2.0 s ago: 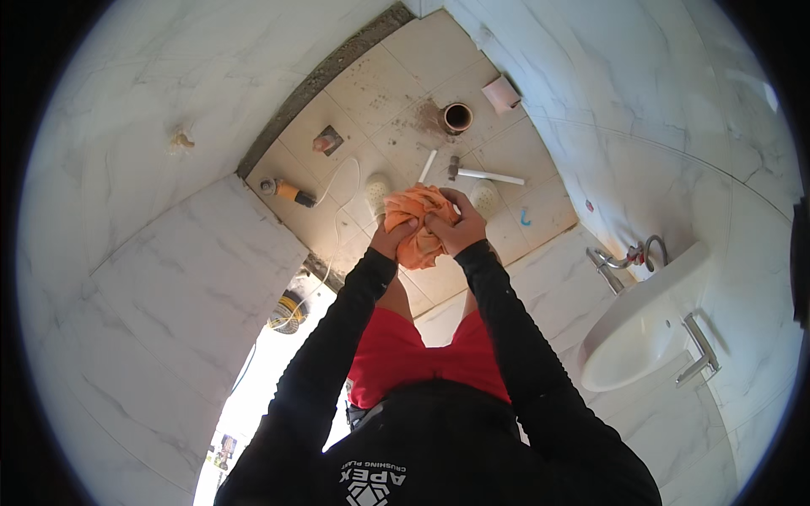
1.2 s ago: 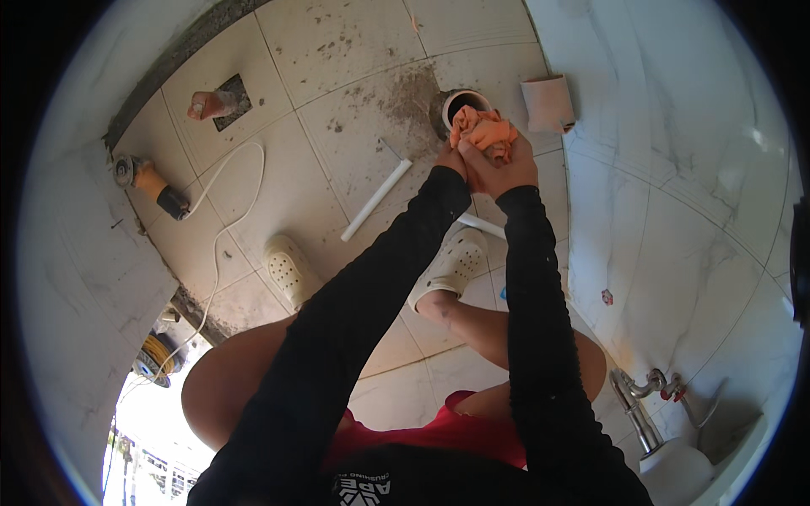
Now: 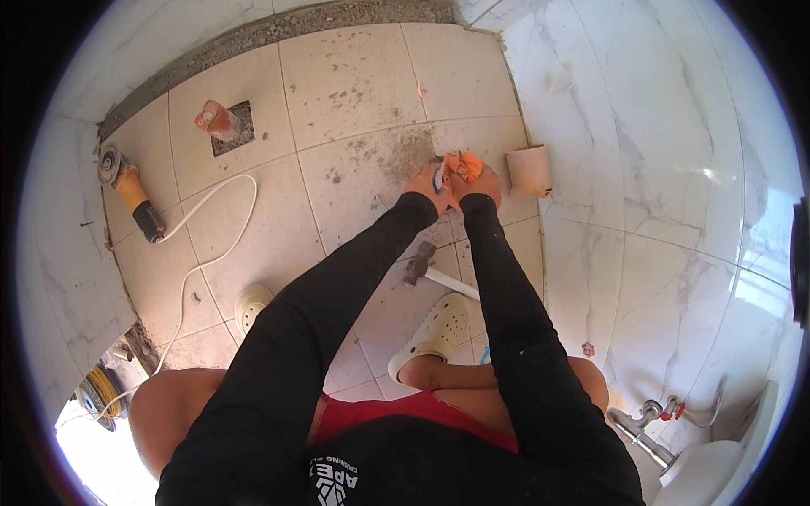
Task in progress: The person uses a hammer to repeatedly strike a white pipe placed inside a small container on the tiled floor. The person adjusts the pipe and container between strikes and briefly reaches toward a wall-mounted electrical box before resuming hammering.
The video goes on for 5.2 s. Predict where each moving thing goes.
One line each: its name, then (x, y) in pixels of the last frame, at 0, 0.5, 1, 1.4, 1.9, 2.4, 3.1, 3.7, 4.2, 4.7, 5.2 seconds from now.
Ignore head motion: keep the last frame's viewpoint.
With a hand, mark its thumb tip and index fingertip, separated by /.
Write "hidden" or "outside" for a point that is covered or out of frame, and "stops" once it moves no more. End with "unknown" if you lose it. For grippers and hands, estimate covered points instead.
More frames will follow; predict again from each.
orange cloth: (462, 167) (469, 160) (458, 166) (457, 172) hidden hidden (495, 190) stops
hammer with white handle: (445, 281) (445, 281) (445, 281) (445, 281) (445, 281) (445, 281) (445, 281) (458, 287) (510, 233) (502, 229) (505, 220)
short white pipe with nail tip: (386, 247) (386, 247) (386, 247) (386, 247) (386, 247) (386, 247) (394, 262) (456, 227) (463, 188) (469, 222) (468, 208)
left hand: (444, 186)/(434, 163) (467, 183)/(453, 165) (439, 141)/(439, 134) (444, 144)/(444, 136) (420, 150)/(421, 143) (416, 148)/(419, 144) (375, 269)/(355, 257) (399, 229)/(388, 235) (422, 173)/(407, 201) (422, 230)/(398, 235) (422, 204)/(401, 229)
right hand: (453, 179)/(480, 167) (449, 183)/(470, 159) (456, 192)/(463, 170) (455, 182)/(459, 180) (455, 177)/(458, 173) (452, 177)/(455, 168) (476, 207)/(481, 204) (447, 281)/(457, 274) (498, 231)/(499, 227) (498, 223)/(491, 224) (499, 215)/(496, 212)

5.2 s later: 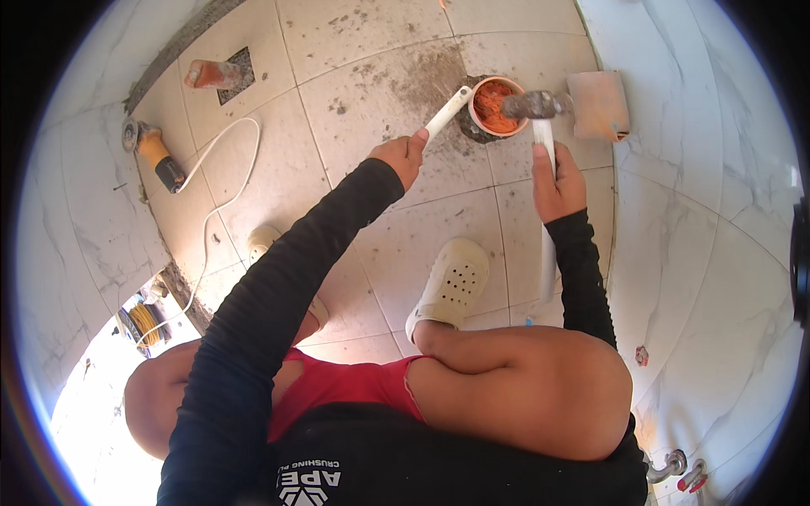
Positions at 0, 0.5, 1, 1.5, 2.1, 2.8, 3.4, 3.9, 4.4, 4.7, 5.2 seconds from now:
hammer with white handle: (545, 157) (504, 121) (511, 122) (529, 141) (509, 115) (491, 135) (534, 155) (532, 154) (513, 151) (528, 154) (519, 161)
short white pipe with nail tip: (434, 125) (437, 125) (439, 129) (434, 123) (441, 123) (416, 132) (434, 126) (441, 128) (443, 131) (440, 131) (432, 129)
left hand: (429, 130)/(411, 162) (432, 127)/(411, 158) (432, 128)/(414, 158) (427, 124)/(406, 157) (432, 126)/(405, 152) (406, 131)/(399, 170) (414, 125)/(393, 163) (427, 126)/(394, 151) (424, 129)/(393, 152) (418, 131)/(391, 152) (410, 128)/(394, 166)
right hand: (537, 149)/(538, 147) (491, 111)/(504, 105) (499, 116)/(501, 117) (524, 133)/(517, 140) (497, 108)/(511, 107) (480, 135)/(494, 138) (526, 151)/(524, 151) (525, 149)/(524, 154) (502, 141)/(515, 142) (509, 148)/(519, 148) (506, 156)/(511, 158)

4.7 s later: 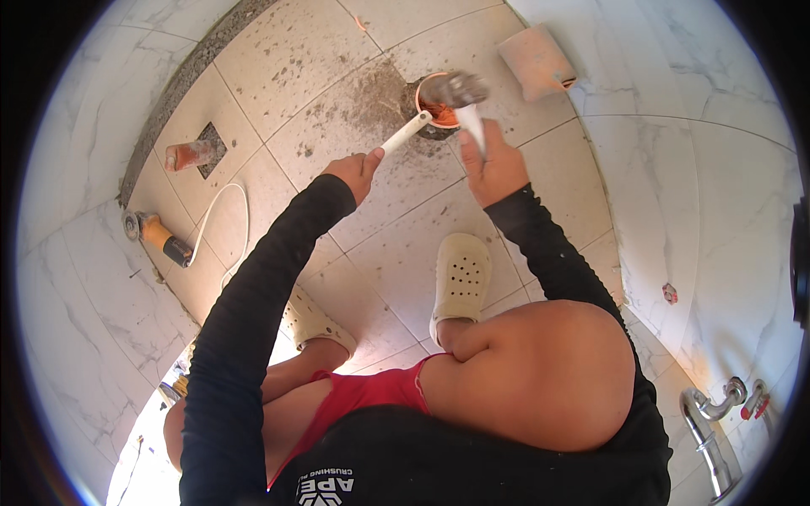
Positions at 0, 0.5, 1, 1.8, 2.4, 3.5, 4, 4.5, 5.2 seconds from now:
hammer with white handle: (477, 134) (473, 143) (482, 126) (477, 99) (476, 139) (466, 135) (460, 137) (493, 148) (463, 149)
left hand: (377, 149)/(364, 176) (370, 149)/(369, 187) (380, 135)/(363, 171) (378, 140)/(362, 173) (380, 164)/(367, 192) (379, 148)/(363, 175) stops
right hand: (457, 136)/(471, 132) (458, 144)/(468, 144) (470, 119)/(480, 124) (462, 100)/(473, 101) (462, 136)/(474, 143) (449, 132)/(465, 123) (447, 137)/(459, 139) (483, 147)/(489, 152) (450, 150)/(466, 152)

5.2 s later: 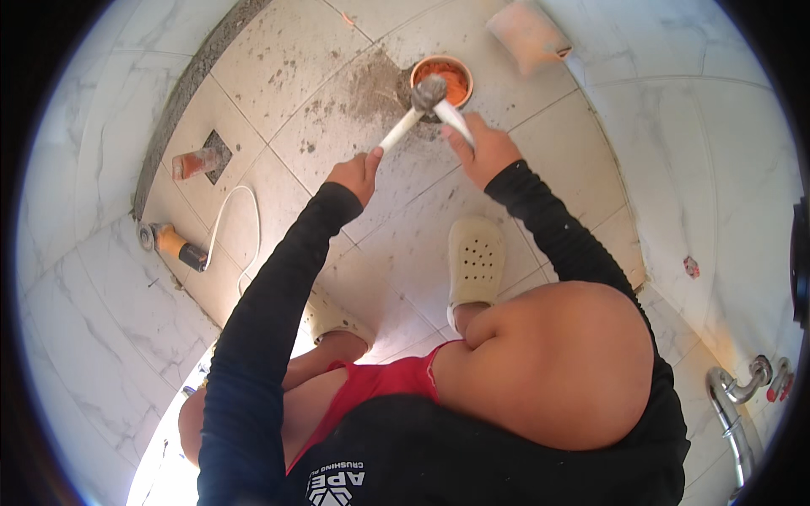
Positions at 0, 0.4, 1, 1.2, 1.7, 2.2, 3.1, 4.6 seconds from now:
hammer with white handle: (462, 129) (488, 122) (479, 132) (503, 130) (477, 133) (491, 143) (513, 141) (442, 96)
short white pipe with nail tip: (391, 139) (392, 131) (403, 133) (405, 132) (407, 139) (409, 159) (398, 134) (400, 126)
left hand: (378, 147)/(368, 171) (382, 140)/(371, 176) (393, 141)/(372, 167) (393, 143)/(372, 168) (397, 155)/(375, 172) (405, 176)/(392, 186) (385, 145)/(389, 175) (396, 133)/(389, 161)
right hand: (448, 131)/(466, 132) (475, 118)/(486, 126) (466, 134)/(484, 132) (479, 125)/(495, 125) (462, 132)/(478, 139) (482, 140)/(487, 155) (504, 137)/(505, 152) (426, 94)/(448, 83)

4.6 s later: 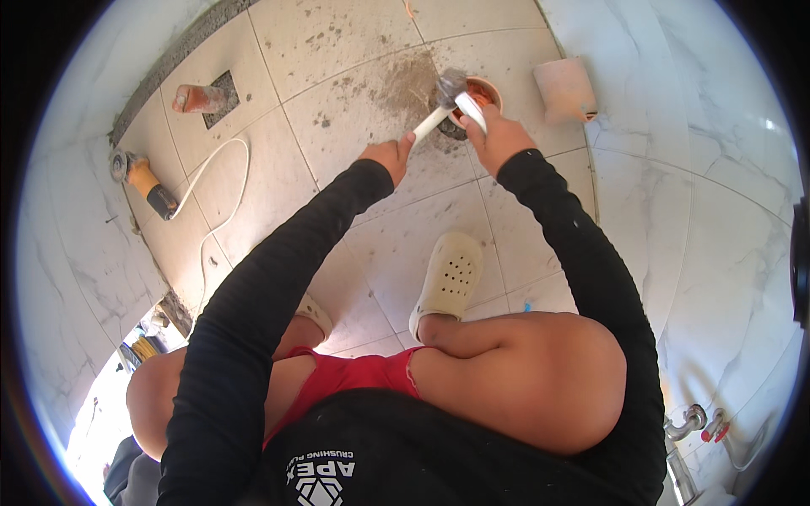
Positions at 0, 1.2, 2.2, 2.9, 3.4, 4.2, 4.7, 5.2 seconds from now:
hammer with white handle: (478, 119) (467, 83) (485, 80) (490, 59) (489, 99) (496, 97) (486, 109) (488, 111)
short white pipe with nail tip: (421, 130) (416, 119) (416, 115) (415, 118) (419, 111) (416, 117) (415, 124) (395, 119)
left hand: (418, 136)/(397, 160) (413, 115)/(399, 155) (407, 124)/(390, 152) (408, 124)/(390, 156) (410, 102)/(419, 137) (408, 125)/(389, 152) (407, 131)/(385, 160) (387, 108)/(384, 153)
right hand: (468, 112)/(487, 108) (442, 79)/(471, 80) (467, 76)/(489, 88) (469, 72)/(490, 81) (473, 92)/(486, 94) (482, 92)/(497, 101) (474, 110)/(483, 102) (476, 107)/(484, 115)

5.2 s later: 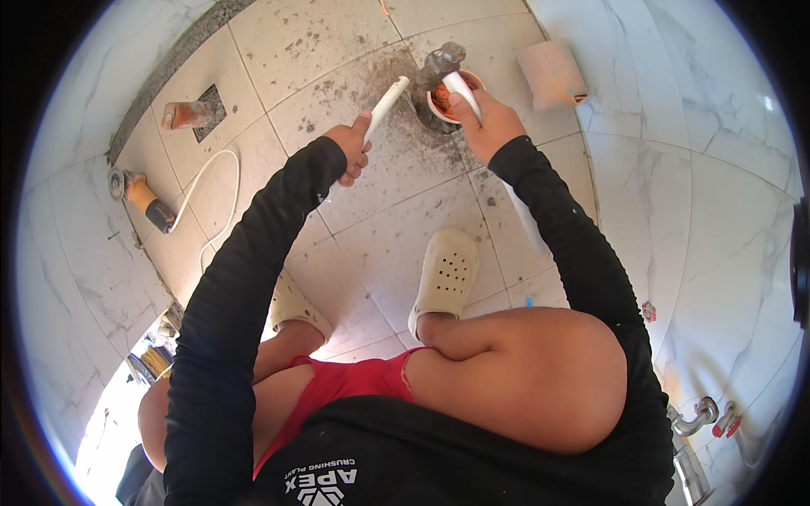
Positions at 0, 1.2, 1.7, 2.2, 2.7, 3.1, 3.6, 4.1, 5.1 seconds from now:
hammer with white handle: (470, 101) (480, 95) (459, 54) (449, 90) (472, 85) (465, 69) (458, 44) (470, 18) (461, 68)
short white pipe with nail tip: (377, 118) (401, 114) (401, 109) (403, 114) (399, 104) (401, 97) (401, 94) (400, 90) (408, 102)
left hand: (368, 108)/(369, 153) (390, 121)/(375, 151) (393, 110)/(381, 148) (399, 112)/(384, 145) (393, 108)/(378, 141) (396, 95)/(380, 139) (397, 92)/(380, 135) (395, 81)/(382, 124) (404, 93)/(381, 134)
right hand: (456, 98)/(468, 106) (468, 90)/(481, 95) (436, 66)/(463, 68) (428, 83)/(455, 79) (455, 83)/(480, 96) (445, 68)/(473, 76) (435, 43)/(463, 46) (442, 23)/(468, 32) (437, 61)/(464, 80)

